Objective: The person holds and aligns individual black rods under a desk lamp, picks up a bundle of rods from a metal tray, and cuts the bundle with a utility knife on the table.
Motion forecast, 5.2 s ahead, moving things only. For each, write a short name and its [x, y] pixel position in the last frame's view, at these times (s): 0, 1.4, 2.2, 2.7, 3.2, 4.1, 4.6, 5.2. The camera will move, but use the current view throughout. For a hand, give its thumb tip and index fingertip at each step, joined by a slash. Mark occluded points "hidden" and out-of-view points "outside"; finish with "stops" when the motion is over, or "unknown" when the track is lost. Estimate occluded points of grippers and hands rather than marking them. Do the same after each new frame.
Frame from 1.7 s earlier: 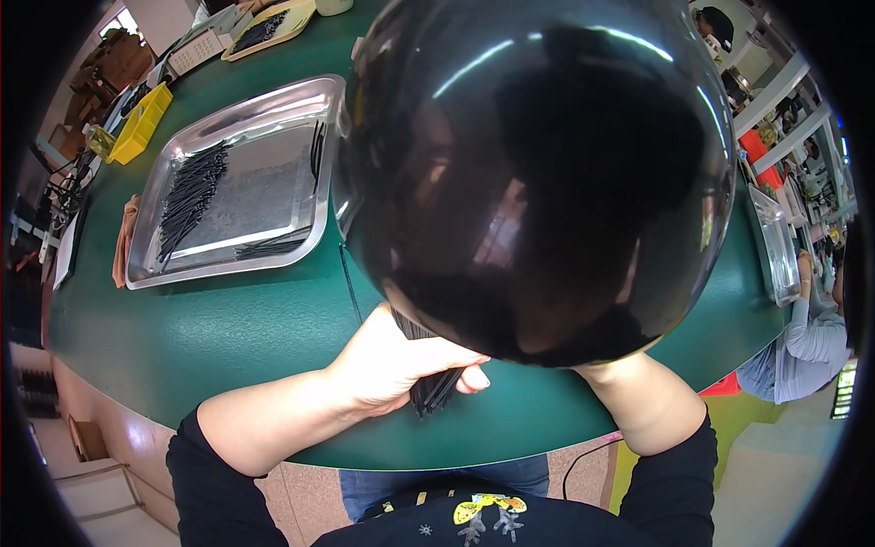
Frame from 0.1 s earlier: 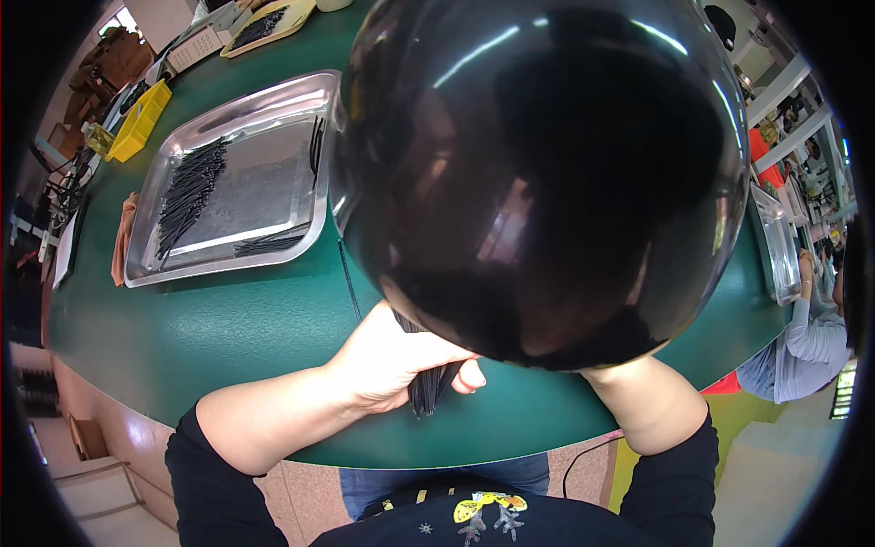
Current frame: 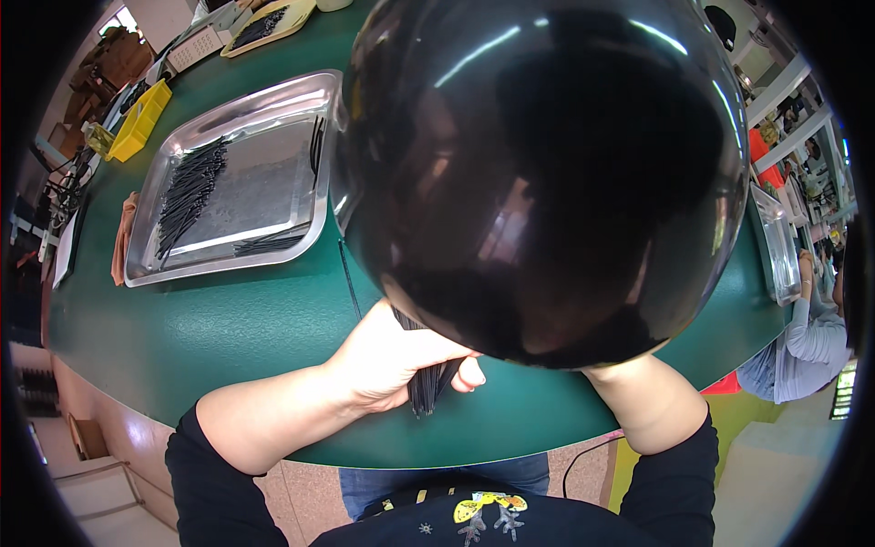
left hand: [464, 339]/[475, 339] [460, 339]/[472, 348] [464, 341]/[476, 341] [457, 342]/[463, 342] [457, 340]/[463, 342] [463, 343]/[471, 348] [466, 350]/[477, 358] [466, 345]/[477, 350]
right hand: [541, 310]/[530, 263] [523, 311]/[536, 316] [533, 297]/[534, 284] [532, 299]/[533, 305] [530, 293]/[548, 318] [520, 301]/[523, 313] [513, 339]/[489, 287] [526, 309]/[519, 271]

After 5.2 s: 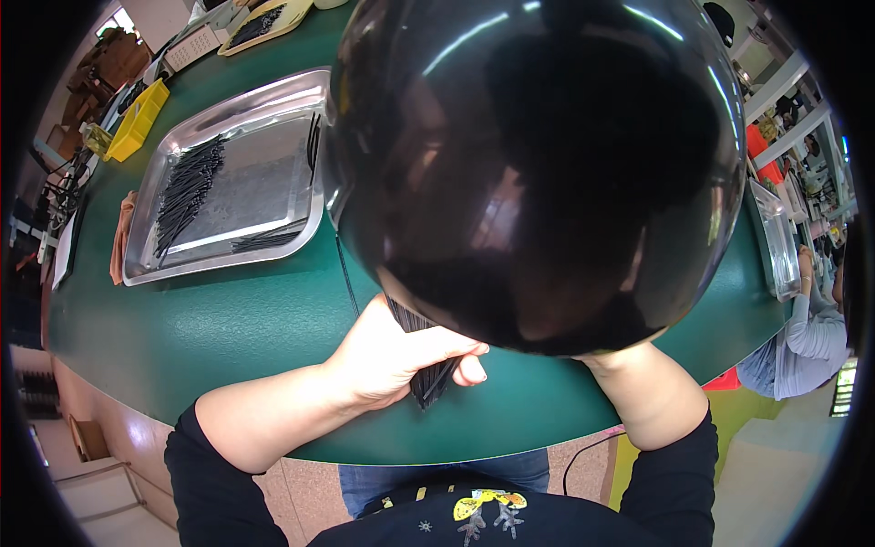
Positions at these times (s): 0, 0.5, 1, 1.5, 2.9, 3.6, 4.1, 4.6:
bundle of thin black rods: [427, 356] [452, 384] [420, 341] [422, 368] [428, 362] [419, 342] stops
left hand: [464, 340]/[475, 345] [499, 389]/[512, 372] [476, 348]/[475, 365] [454, 341]/[465, 344] [462, 336]/[473, 340] [458, 331]/[460, 345] [461, 330]/[461, 344] [465, 331]/[467, 337]
right hand: [524, 304]/[517, 265] [531, 288]/[516, 300] [493, 327]/[477, 303] [536, 286]/[530, 288] [536, 278]/[528, 274] [532, 286]/[537, 294] [524, 298]/[521, 281] [534, 293]/[526, 296]

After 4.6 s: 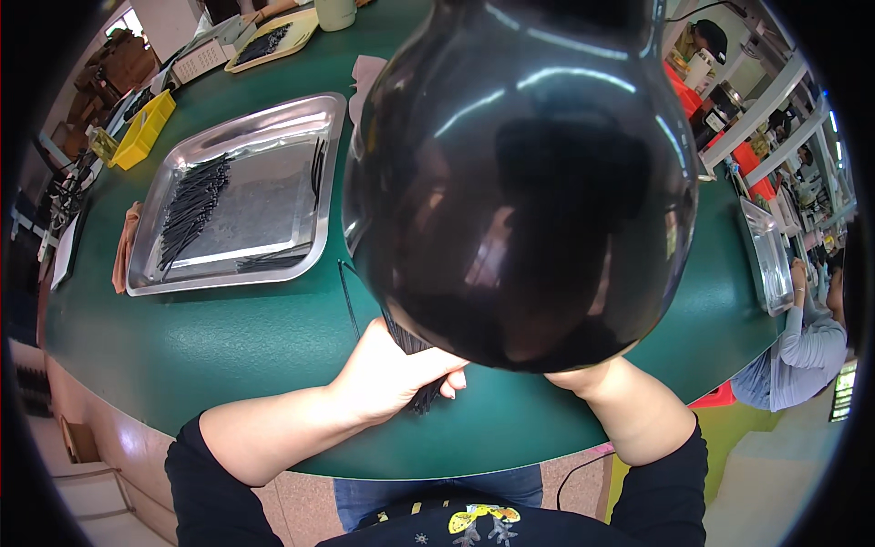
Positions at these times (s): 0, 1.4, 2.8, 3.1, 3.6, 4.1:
bundle of thin black rods: [417, 358] [409, 350] [429, 368] [421, 349] [421, 349] [409, 334]
left hand: [461, 352]/[463, 358] [454, 344]/[470, 353] [470, 354]/[463, 356] [471, 350]/[482, 332] [469, 348]/[472, 370] [458, 329]/[462, 334]
right hand: [525, 317]/[518, 320] [540, 283]/[526, 240] [617, 184]/[637, 177] [597, 201]/[615, 169] [510, 317]/[497, 297] [530, 311]/[525, 285]

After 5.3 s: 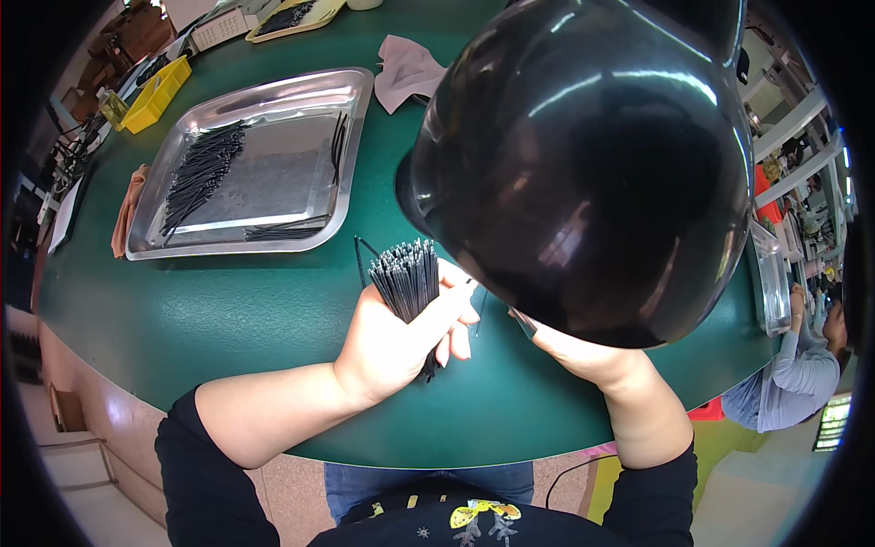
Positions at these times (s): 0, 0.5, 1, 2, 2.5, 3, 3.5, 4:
right hand: [526, 328]/[506, 289] [515, 325]/[515, 274] [515, 326]/[522, 280] [533, 311]/[491, 294] [535, 327]/[499, 298] [528, 318]/[509, 272] [532, 310]/[503, 292] [530, 315]/[504, 293]

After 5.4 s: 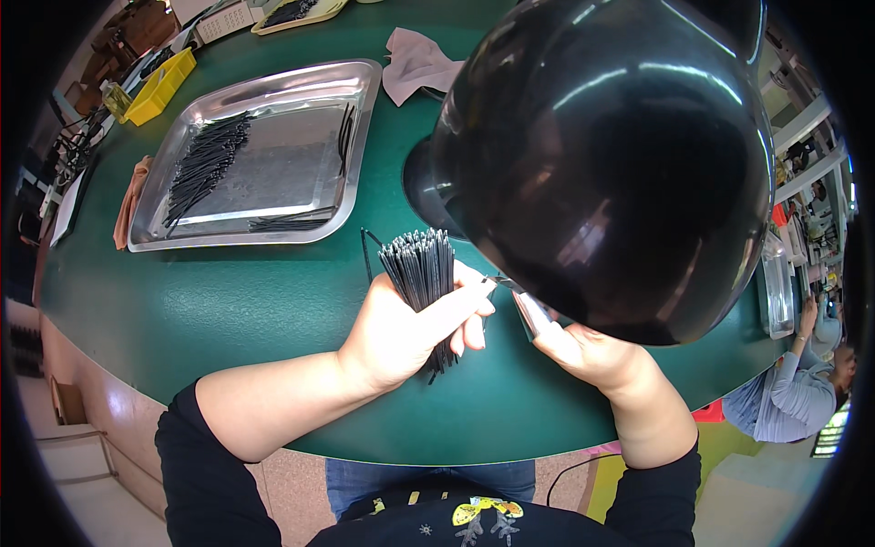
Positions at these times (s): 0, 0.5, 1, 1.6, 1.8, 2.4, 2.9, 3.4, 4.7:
bundle of thin black rods: [425, 286] [424, 287] [420, 293] [409, 321] [469, 369] [439, 316] [433, 322] [439, 311] [418, 308]
silver utility knife: [528, 312] [522, 314] [520, 320] [512, 326] stops
left hand: [485, 289]/[485, 304] [479, 292]/[481, 307] [473, 293]/[475, 310] [471, 343]/[473, 328] [482, 381]/[489, 353] [486, 342]/[483, 342] [477, 333]/[482, 340] [486, 325]/[492, 321] [463, 305]/[468, 307]
right hand: [545, 301]/[520, 278] [526, 330]/[519, 285] [529, 341]/[508, 288] [523, 305]/[523, 248] [528, 297]/[540, 247] [492, 342]/[485, 305] [536, 294]/[522, 239] [530, 288]/[517, 248] [506, 333]/[473, 272]

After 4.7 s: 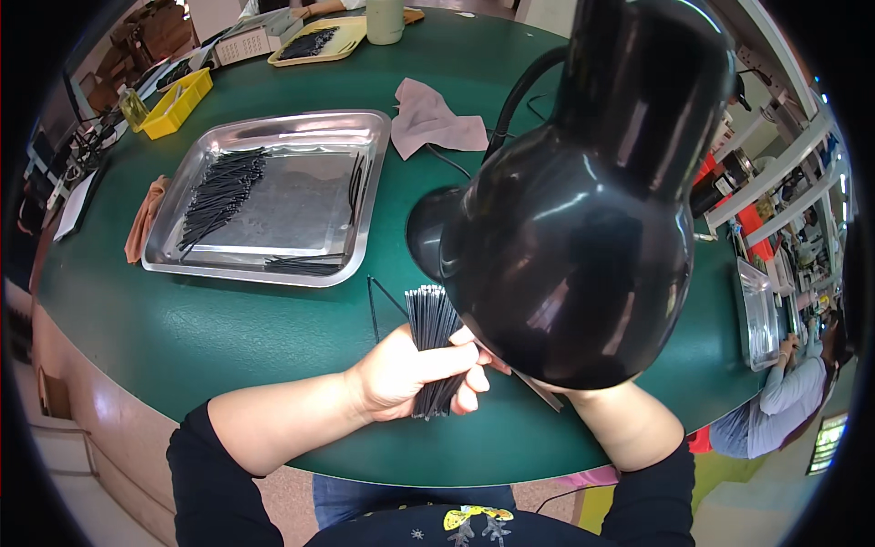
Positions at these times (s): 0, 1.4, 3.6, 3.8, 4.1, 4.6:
left hand: [473, 347]/[477, 349] [475, 357]/[476, 368] [481, 362]/[484, 374] [481, 362]/[482, 374] [473, 351]/[473, 370] [480, 356]/[479, 380]
right hand: [512, 371]/[486, 320] [551, 271]/[522, 226] unknown

